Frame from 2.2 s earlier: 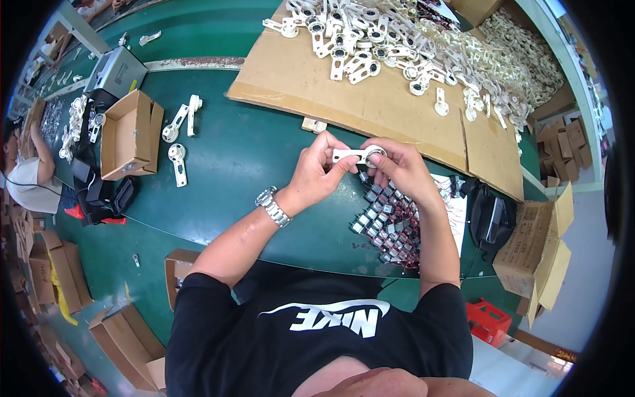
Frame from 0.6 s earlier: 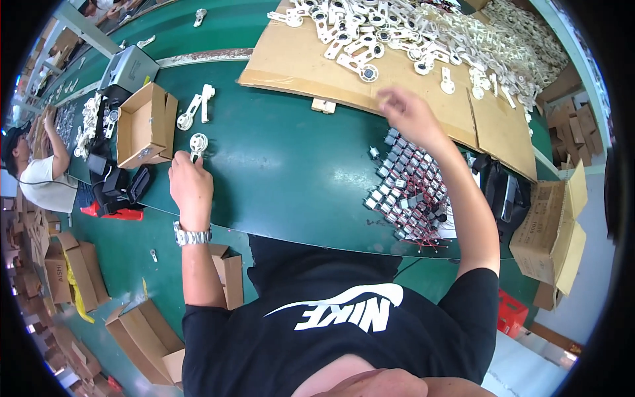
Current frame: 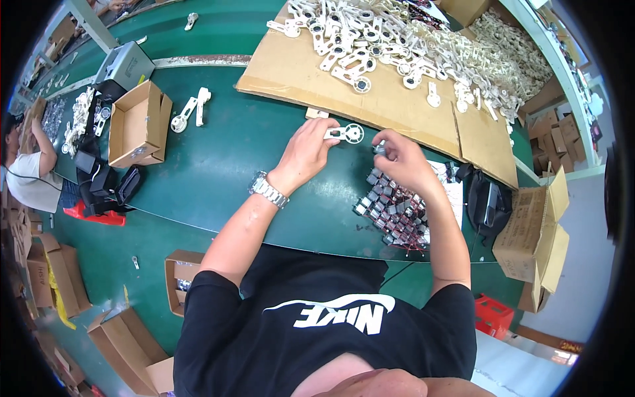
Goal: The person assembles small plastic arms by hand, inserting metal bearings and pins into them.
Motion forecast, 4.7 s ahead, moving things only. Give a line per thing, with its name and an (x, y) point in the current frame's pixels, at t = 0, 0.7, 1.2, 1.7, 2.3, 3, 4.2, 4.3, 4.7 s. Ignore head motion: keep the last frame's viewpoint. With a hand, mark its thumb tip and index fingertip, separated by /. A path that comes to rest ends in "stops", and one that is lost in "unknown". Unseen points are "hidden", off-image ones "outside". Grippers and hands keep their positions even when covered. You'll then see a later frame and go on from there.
white plastic arm: (343, 133) (339, 130) (343, 134) (343, 135) (349, 137) (348, 147) (335, 128) stops
small metal motor with wires: (380, 150) (372, 135) (366, 155) (363, 153) (362, 151) (360, 153) (342, 179) (344, 176) (471, 114)
left hand: (334, 139)/(335, 126) (327, 129)/(332, 128) (331, 134)/(332, 132) (336, 143)/(336, 133) (339, 144)/(344, 139) (346, 151)/(346, 146) (330, 130)/(330, 132) (330, 130)/(330, 131) (325, 133)/(325, 136)
right hand: (376, 161)/(377, 148) (366, 143)/(368, 128) (364, 166)/(360, 150) (361, 160)/(360, 145) (357, 154)/(361, 149) (357, 161)/(362, 148) (344, 192)/(343, 173) (343, 188)/(344, 174) (480, 105)/(471, 101)

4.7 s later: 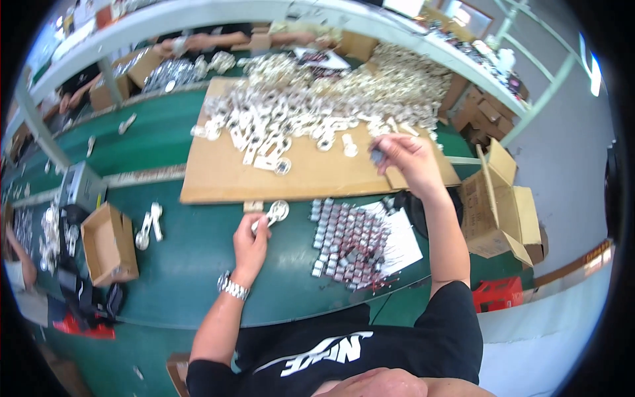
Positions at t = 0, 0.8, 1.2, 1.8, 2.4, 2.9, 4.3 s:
small metal motor with wires: (377, 156) (455, 22) hidden hidden hidden hidden hidden
small metal motor with wires: hidden hidden hidden hidden (298, 244) (299, 242) (308, 213)
right hand: (383, 143)/(374, 144) (455, 13)/(454, 16) (458, 23)/(466, 23) (329, 265)/(319, 249) (307, 246)/(295, 237) (298, 250)/(296, 238) (309, 222)/(308, 208)

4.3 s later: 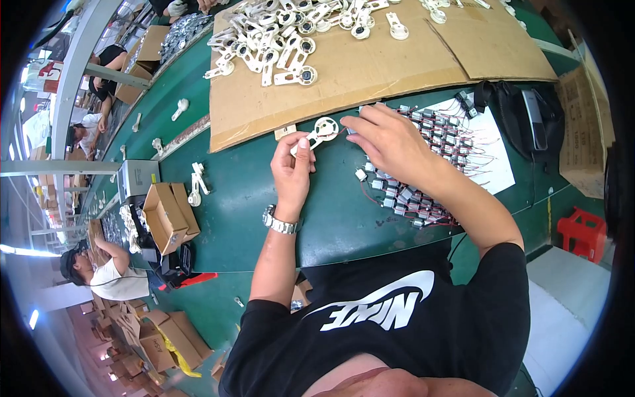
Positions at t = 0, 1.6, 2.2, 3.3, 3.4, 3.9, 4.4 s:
white plastic arm: (316, 137) (331, 155) (331, 152) (338, 154) stops
small metal motor with wires: (350, 130) (344, 152) (342, 147) (351, 147) stops
left hand: (304, 140)/(308, 136) (325, 152)/(322, 140) (320, 152)/(318, 139) (328, 160)/(327, 149) (331, 161)/(330, 150) (331, 158)/(328, 145) (327, 158)/(324, 145)
right hand: (355, 140)/(348, 123) (357, 155)/(344, 143) (360, 150)/(344, 142) (348, 159)/(338, 142) (351, 156)/(344, 145) (349, 148)/(343, 143) (352, 157)/(343, 139)

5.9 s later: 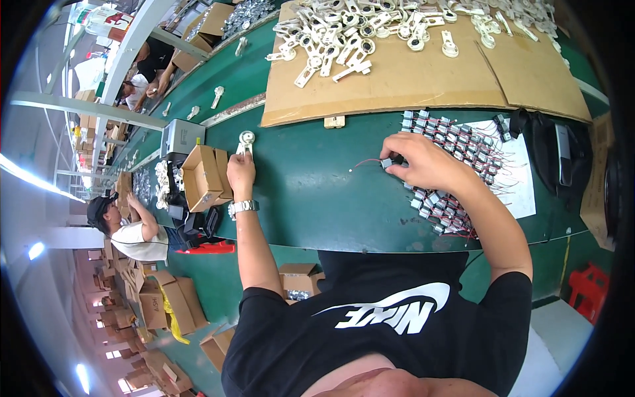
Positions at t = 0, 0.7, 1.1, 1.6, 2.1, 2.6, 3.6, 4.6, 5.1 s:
white plastic arm: (245, 144) (353, 126) (357, 128) (370, 135) (377, 141) (372, 140) (372, 139) (382, 146) (379, 141)
small metal motor with wires: (387, 163) (395, 124) (395, 130) (392, 133) (394, 139) (389, 143) (387, 142) (399, 147) (396, 141)
left hand: (249, 149)/(245, 160) (343, 127)/(345, 121) (349, 132)/(347, 123) (366, 143)/(352, 129) (369, 145)/(358, 134) (366, 143)/(355, 135) (368, 143)/(355, 137) (377, 154)/(365, 146) (373, 151)/(362, 143)
right hand: (393, 171)/(390, 160) (397, 133)/(395, 117) (398, 140)/(394, 125) (396, 142)/(392, 130) (397, 138)/(399, 133) (393, 153)/(397, 141) (396, 151)/(391, 139) (397, 154)/(388, 144) (394, 151)/(389, 138)

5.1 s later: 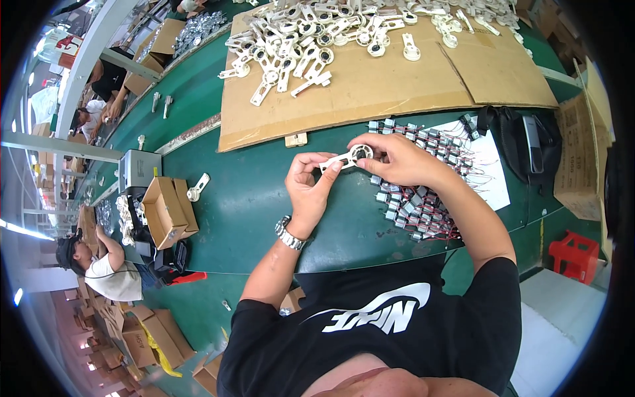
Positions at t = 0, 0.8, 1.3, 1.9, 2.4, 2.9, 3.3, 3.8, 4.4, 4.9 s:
white plastic arm: (345, 160) (343, 158) (266, 86) hidden hidden hidden hidden hidden hidden hidden
white plastic arm: (198, 188) (198, 188) (198, 188) (198, 185) (283, 149) (309, 147) (316, 168) (330, 163) (324, 150) (328, 152)
small metal motor with wires: hidden hidden hidden hidden (375, 176) (373, 172) (368, 150) (369, 148) stops
left hand: (337, 167)/(324, 160) (332, 163)/(320, 156) (255, 88)/(240, 72) (199, 192)/(194, 183) (277, 142)/(273, 134) (307, 137)/(306, 134) (309, 157)/(306, 135) (319, 158)/(316, 143) (304, 144)/(304, 141) (310, 145)/(309, 145)
right hand: (359, 165)/(352, 151) (359, 161)/(353, 148) (364, 155)/(358, 154) (358, 149)/(356, 148) (379, 186)/(373, 173) (371, 180)/(370, 170) (362, 161)/(359, 154) (361, 159)/(355, 149) (362, 158)/(363, 146) (360, 156)/(362, 143)

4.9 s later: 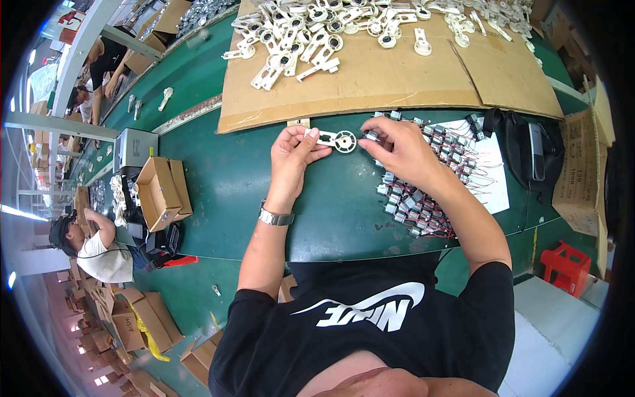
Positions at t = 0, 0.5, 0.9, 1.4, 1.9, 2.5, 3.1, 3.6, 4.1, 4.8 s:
white plastic arm: (332, 140) (347, 142) (345, 139) (345, 139) (355, 146) (359, 144) (353, 141) (359, 140) (355, 109) hidden
small metal motor with wires: (371, 136) (363, 143) (364, 139) (371, 137) (371, 144) (373, 139) (367, 139) (373, 137) (373, 102) hidden
left hand: (313, 131)/(312, 131) (336, 141)/(327, 136) (335, 140)/(325, 136) (332, 141)/(324, 136) (341, 150)/(329, 142) (348, 153)/(334, 144) (340, 149)/(327, 141) (345, 146)/(333, 139) (336, 138)/(329, 131) (340, 142)/(337, 140)
right hand: (365, 146)/(368, 133) (365, 153)/(365, 138) (369, 148)/(365, 134) (370, 146)/(371, 132) (368, 150)/(356, 137) (369, 146)/(360, 137) (365, 145)/(358, 134) (371, 140)/(367, 134) (364, 100)/(366, 103) (399, 48)/(394, 37)

